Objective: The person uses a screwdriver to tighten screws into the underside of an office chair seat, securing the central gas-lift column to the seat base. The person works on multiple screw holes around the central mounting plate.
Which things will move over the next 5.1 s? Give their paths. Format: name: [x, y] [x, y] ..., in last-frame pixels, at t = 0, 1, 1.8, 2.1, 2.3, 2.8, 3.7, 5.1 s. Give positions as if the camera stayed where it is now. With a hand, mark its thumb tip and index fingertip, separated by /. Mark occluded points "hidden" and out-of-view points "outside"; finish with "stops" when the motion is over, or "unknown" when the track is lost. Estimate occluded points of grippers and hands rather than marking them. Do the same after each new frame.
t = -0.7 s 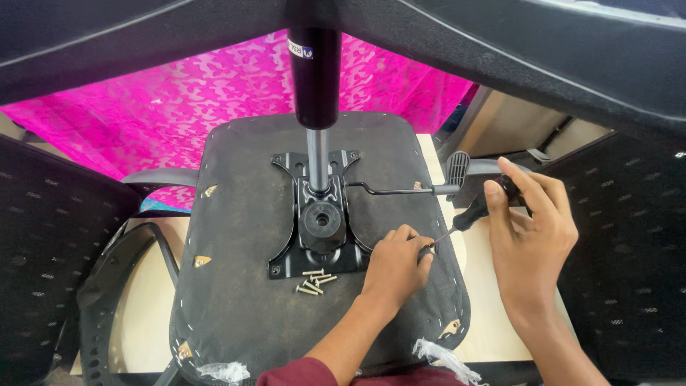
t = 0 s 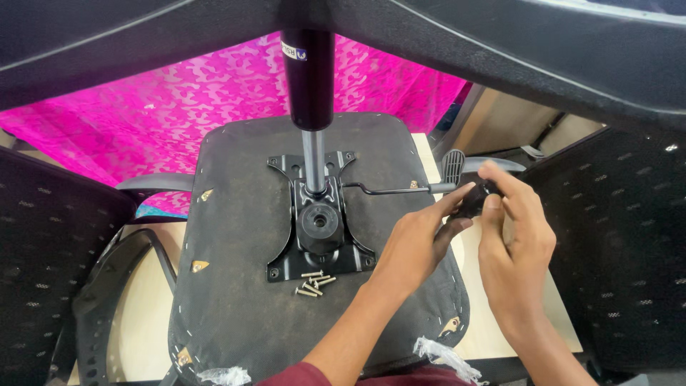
left hand: [469, 222]/[467, 184] [476, 225]/[474, 185] [480, 228]/[477, 183] [476, 226]/[470, 182] [479, 224]/[476, 180] [481, 223]/[477, 180] [489, 220]/[478, 172] [479, 228]/[472, 181]
right hand: [488, 199]/[485, 170] [489, 197]/[503, 164] [491, 200]/[517, 156] [465, 201]/[494, 164] [484, 205]/[497, 165] [491, 195]/[499, 162] [503, 195]/[520, 157] [487, 201]/[499, 166]

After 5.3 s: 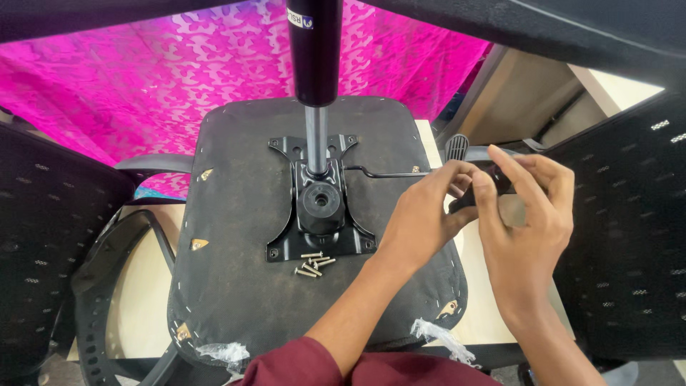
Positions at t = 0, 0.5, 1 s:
left hand: [483, 214]/[475, 174] [481, 214]/[480, 162] [481, 211]/[487, 165]
right hand: [486, 179]/[497, 152] [483, 175]/[498, 142] [499, 184]/[516, 146]

